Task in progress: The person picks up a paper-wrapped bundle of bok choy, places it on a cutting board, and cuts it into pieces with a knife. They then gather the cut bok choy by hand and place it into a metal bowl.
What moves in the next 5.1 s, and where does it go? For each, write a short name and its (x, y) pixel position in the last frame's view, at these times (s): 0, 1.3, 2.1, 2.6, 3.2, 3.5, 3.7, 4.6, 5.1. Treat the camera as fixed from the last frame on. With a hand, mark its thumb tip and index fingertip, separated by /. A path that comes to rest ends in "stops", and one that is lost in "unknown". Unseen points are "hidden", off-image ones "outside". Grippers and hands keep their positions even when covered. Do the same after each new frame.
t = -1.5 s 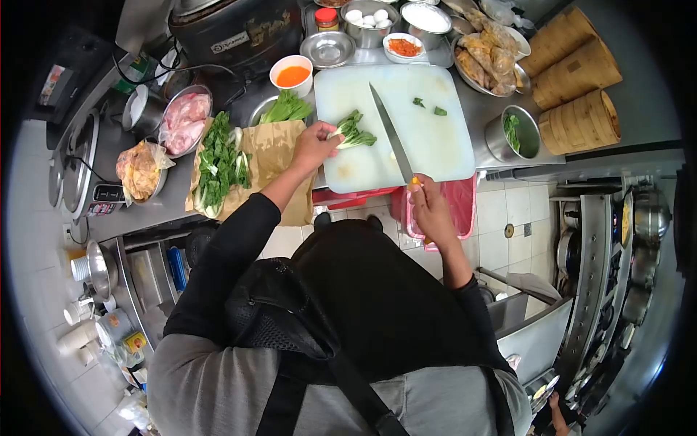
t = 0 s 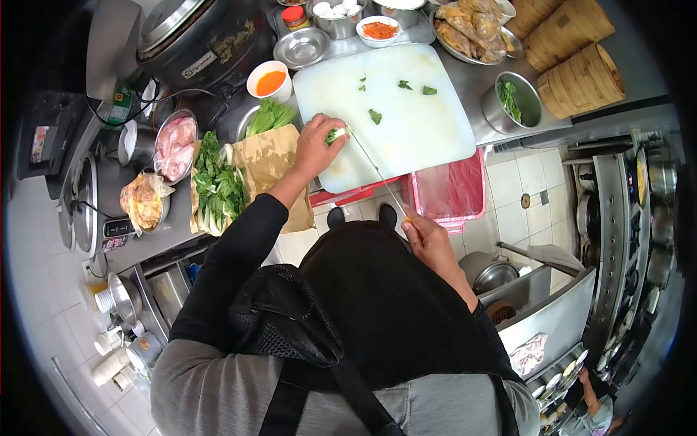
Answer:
kitchen knife with orange handle: (383, 182) (405, 102) (398, 94) (398, 94) (398, 94) (398, 94) (398, 94) (393, 88) (392, 87)
bok choy head: (335, 135) (332, 121) (442, 60) (502, 90) hidden hidden hidden hidden hidden
bok choy head: hidden hidden hidden hidden hidden hidden hidden (191, 182) (164, 176)
left hand: (344, 136)/(343, 127) (318, 152)/(325, 143) (267, 175)/(257, 160) (260, 191)/(246, 175) (224, 200)/(215, 193) (203, 227)/(201, 223) (215, 228)/(203, 217) (190, 196)/(180, 186) (145, 163)/(139, 152)
right hand: (406, 224)/(406, 207) (424, 135)/(428, 122) (435, 74)/(441, 50) (502, 93)/(519, 98) (517, 73)/(525, 70) (437, 115)/(438, 113) (400, 132)/(404, 123) (422, 120)/(425, 105) (423, 120)/(425, 103)

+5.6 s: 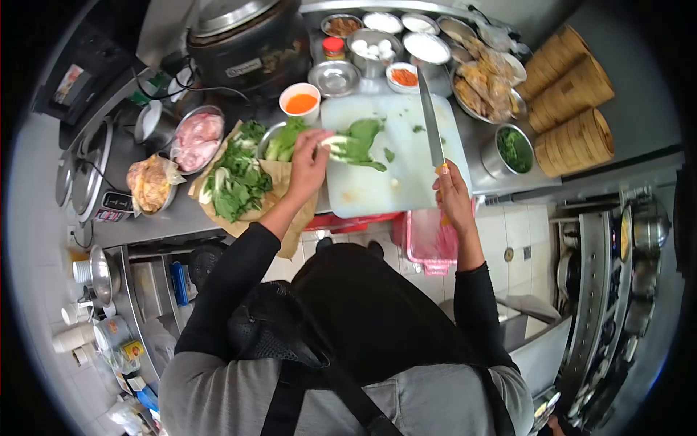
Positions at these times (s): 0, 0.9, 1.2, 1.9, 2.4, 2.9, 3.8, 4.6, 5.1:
kitchen knife with orange handle: (435, 144) (390, 166) (402, 164) (390, 215) (400, 213) (408, 208) (412, 144) (412, 144) (409, 136)
bok choy head: (356, 144) (347, 167) (338, 172) (353, 172) (351, 151) (348, 151) (370, 144) hidden hidden
left hand: (320, 146)/(324, 132) (339, 190)/(334, 176) (327, 184)/(338, 181) (354, 178)/(363, 166) (348, 169)/(356, 166) (340, 180)/(347, 174) (325, 182)/(321, 167) (237, 195)/(237, 192) (223, 166)/(216, 162)
right hand: (440, 172)/(439, 163) (403, 199)/(403, 191) (411, 190)/(411, 186) (405, 247)/(405, 234) (423, 234)/(421, 225) (427, 226)/(424, 220) (367, 155)/(386, 137) (484, 139)/(485, 142) (424, 170)/(433, 159)

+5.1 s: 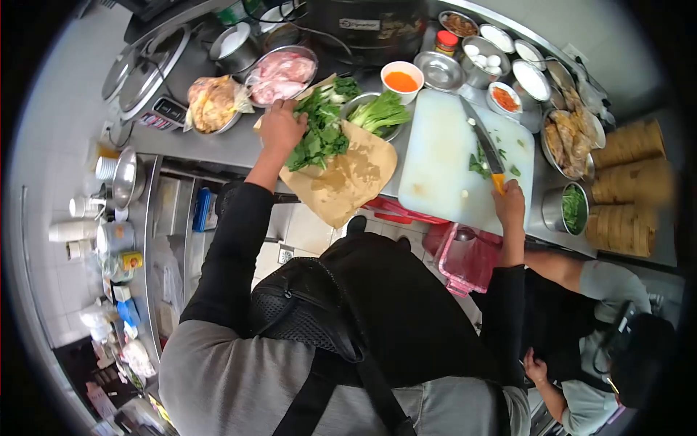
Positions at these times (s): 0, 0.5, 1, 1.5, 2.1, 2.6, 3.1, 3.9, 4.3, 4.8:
kitchen knife with orange handle: (490, 156) (485, 155) (483, 155) (470, 198) (451, 178) (481, 166) (482, 167) (475, 184) (469, 186) (479, 176)
bok choy head: (308, 111) (307, 113) (325, 96) (449, 157) (440, 158) (437, 160) (428, 152) (434, 169) (429, 169) (441, 148)
left hand: (306, 112)/(299, 105) (302, 123)/(290, 119) (310, 89)/(314, 73) (435, 176)/(436, 164) (430, 184)/(426, 174) (407, 160)/(410, 151) (407, 168)/(406, 157) (421, 146)/(414, 152) stops
right hand: (495, 194)/(506, 188) (488, 193)/(498, 186) (489, 187)/(499, 177) (475, 221)/(473, 214) (450, 195)/(456, 189) (475, 192)/(481, 182) (479, 190)/(483, 181) (479, 212)/(482, 201) (471, 212)/(473, 201) (481, 195)/(481, 188)

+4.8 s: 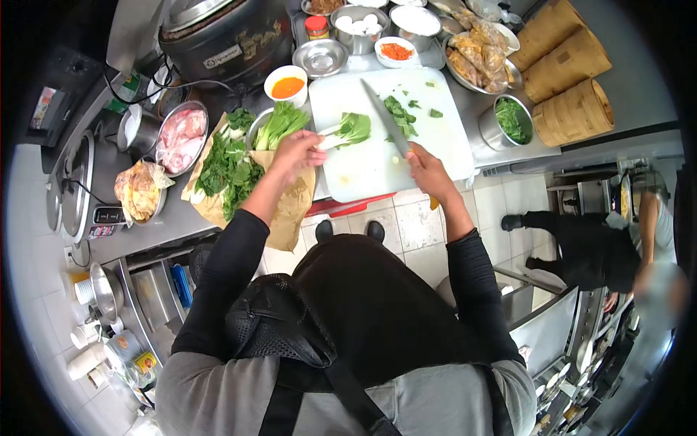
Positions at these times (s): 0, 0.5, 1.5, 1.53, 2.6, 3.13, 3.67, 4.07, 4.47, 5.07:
kitchen knife with orange handle: (397, 137) (403, 171) (403, 191) (403, 193) (392, 121) (424, 153) (424, 153) (424, 153) (424, 153) (370, 117)
bok choy head: (346, 131) (351, 148) (343, 136) (339, 136) (348, 146) (495, 126) (515, 249) (565, 147) hidden hidden
left hand: (323, 137)/(321, 143) (350, 154)/(359, 143) (350, 163)/(350, 157) (349, 164)/(348, 158) (335, 151)/(347, 138) (493, 124)/(509, 94) (507, 138)/(508, 128) (511, 128)/(516, 119) (482, 147)/(499, 133) (202, 195)/(193, 190)
right hand: (406, 156)/(405, 148) (416, 196)/(412, 186) (423, 213)/(417, 207) (424, 217)/(418, 210) (411, 152)/(404, 133) (487, 141)/(496, 122) (504, 241)/(505, 238) (555, 139)/(560, 135) (540, 157)/(541, 151) (388, 149)/(384, 134)

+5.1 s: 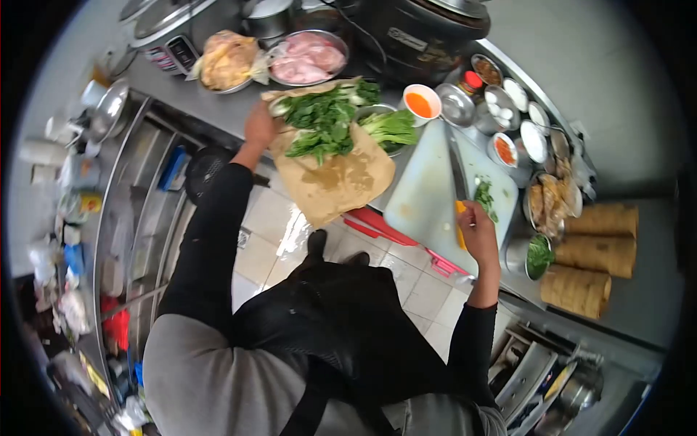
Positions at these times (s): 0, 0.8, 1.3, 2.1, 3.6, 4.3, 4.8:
kitchen knife with orange handle: (458, 183) (482, 203) (459, 215) (459, 243) (435, 258) (436, 276) (468, 199)
bok choy head: (300, 107) (450, 124) (432, 213) (433, 191) (431, 202) (431, 192) (427, 195)
left hand: (281, 116)/(276, 105) (411, 141)/(418, 123) (406, 218)/(415, 209) (410, 201)/(408, 191) (431, 221)/(440, 221) (423, 210)/(430, 208) (428, 199)/(444, 198)
right hand: (460, 218)/(465, 206) (483, 237)/(481, 226) (465, 251)/(469, 239) (467, 273)/(467, 260) (452, 288)/(448, 279) (460, 298)/(451, 290) (489, 243)/(494, 233)

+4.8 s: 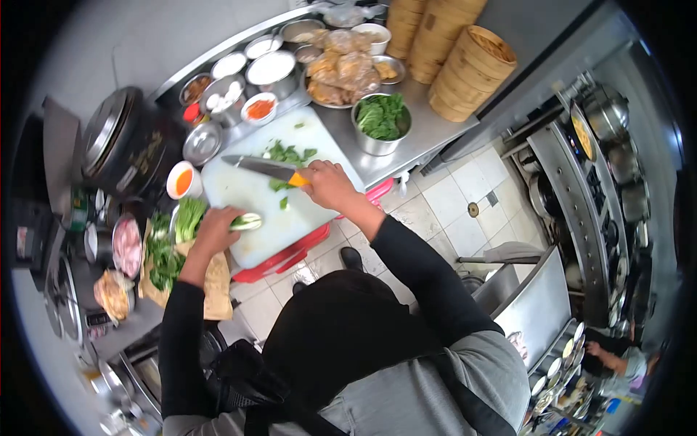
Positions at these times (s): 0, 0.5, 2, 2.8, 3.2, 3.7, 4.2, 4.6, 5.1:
kitchen knife with orange handle: (281, 172) (289, 172) (289, 172) (289, 172) (289, 172) (289, 172) (281, 168) (305, 169) (285, 213)
bok choy head: (242, 222) (392, 117) hidden hidden hidden hidden hidden hidden hidden
bok choy head: hidden hidden hidden (149, 258) (149, 258) (158, 238) (133, 226) (241, 216) (223, 233)
left hand: (236, 230)/(243, 213) (381, 114)/(398, 108) (143, 236)/(144, 232) (171, 283)/(172, 288) (158, 274)/(155, 269) (154, 231)/(148, 226) (126, 225)/(116, 209) (240, 239)/(231, 233) (216, 250)/(214, 240)
right hand: (311, 184)/(305, 171) (397, 199)/(397, 194) (305, 222)/(306, 217) (306, 205)/(306, 199) (289, 217)/(289, 212) (300, 234)/(301, 229) (313, 198)/(311, 186) (303, 188)/(303, 172) (287, 222)/(290, 217)

